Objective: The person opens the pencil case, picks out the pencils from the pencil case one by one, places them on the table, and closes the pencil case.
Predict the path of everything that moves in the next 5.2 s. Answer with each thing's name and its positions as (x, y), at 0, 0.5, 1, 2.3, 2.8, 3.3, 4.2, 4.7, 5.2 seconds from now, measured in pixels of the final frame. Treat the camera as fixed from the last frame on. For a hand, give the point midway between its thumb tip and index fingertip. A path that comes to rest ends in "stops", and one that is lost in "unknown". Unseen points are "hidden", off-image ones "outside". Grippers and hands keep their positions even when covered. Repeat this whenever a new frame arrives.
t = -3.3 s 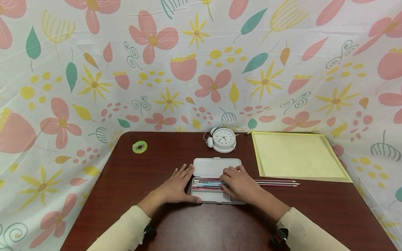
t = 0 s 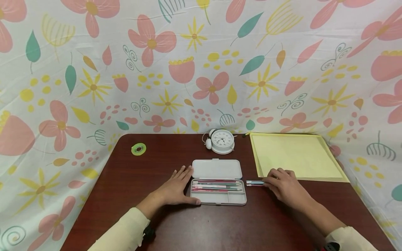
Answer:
right hand: (270, 183) (270, 186) (271, 187) (267, 186) (250, 184) (239, 187) (238, 185) (240, 184) (235, 182)

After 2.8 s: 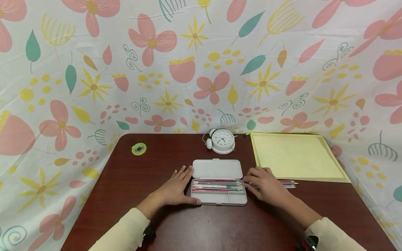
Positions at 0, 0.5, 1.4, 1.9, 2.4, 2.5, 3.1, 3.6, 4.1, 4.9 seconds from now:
teal striped pencil: hidden (217, 183) (217, 183) (217, 183) (217, 182) (217, 182) (218, 181) (218, 181) (218, 180) (224, 177)
right hand: (251, 184) (240, 187) (239, 185) (240, 184) (236, 182) (234, 182) (226, 181) (219, 182) (221, 183) (230, 179)

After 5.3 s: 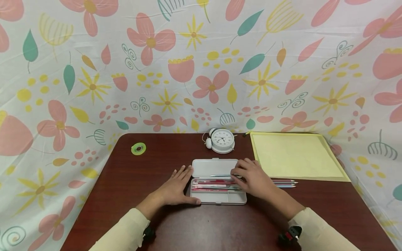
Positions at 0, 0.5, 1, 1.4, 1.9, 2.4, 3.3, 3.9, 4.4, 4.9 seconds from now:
teal striped pencil: (232, 176) (251, 178) (268, 183) (272, 187) stops
right hand: (238, 178) (257, 180) (271, 186) (275, 189) (275, 190) (275, 190) (253, 185) (238, 186) stops

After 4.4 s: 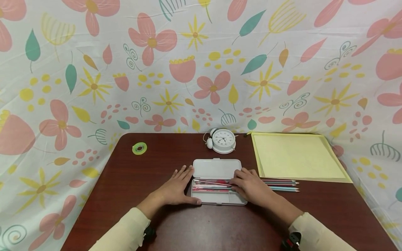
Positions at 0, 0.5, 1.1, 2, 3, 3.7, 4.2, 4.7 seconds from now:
red striped pencil: (218, 183) (218, 183) (218, 182) (219, 181) (223, 177) (236, 177) (249, 180) (266, 186)
right hand: (237, 187) (236, 187) (228, 183) (217, 182) (225, 178) (237, 180) (250, 182) (264, 188)

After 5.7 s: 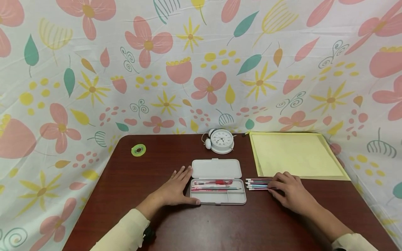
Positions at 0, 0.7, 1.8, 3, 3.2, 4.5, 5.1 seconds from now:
right hand: (275, 191) (276, 192) (259, 186) (238, 189) (238, 189) (231, 187) (218, 185)

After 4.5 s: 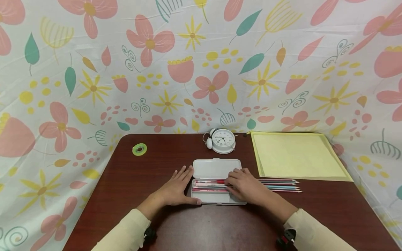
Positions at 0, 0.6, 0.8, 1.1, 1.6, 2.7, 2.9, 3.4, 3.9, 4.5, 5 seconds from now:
dark green striped pencil: (219, 186) (218, 184) (218, 183) (218, 183) (221, 179) (240, 178) (248, 180) (268, 187) (274, 190) stops
right hand: (233, 187) (219, 185) (216, 185) (216, 185) (222, 180) (253, 180) (259, 183) (269, 188) (274, 192) stops

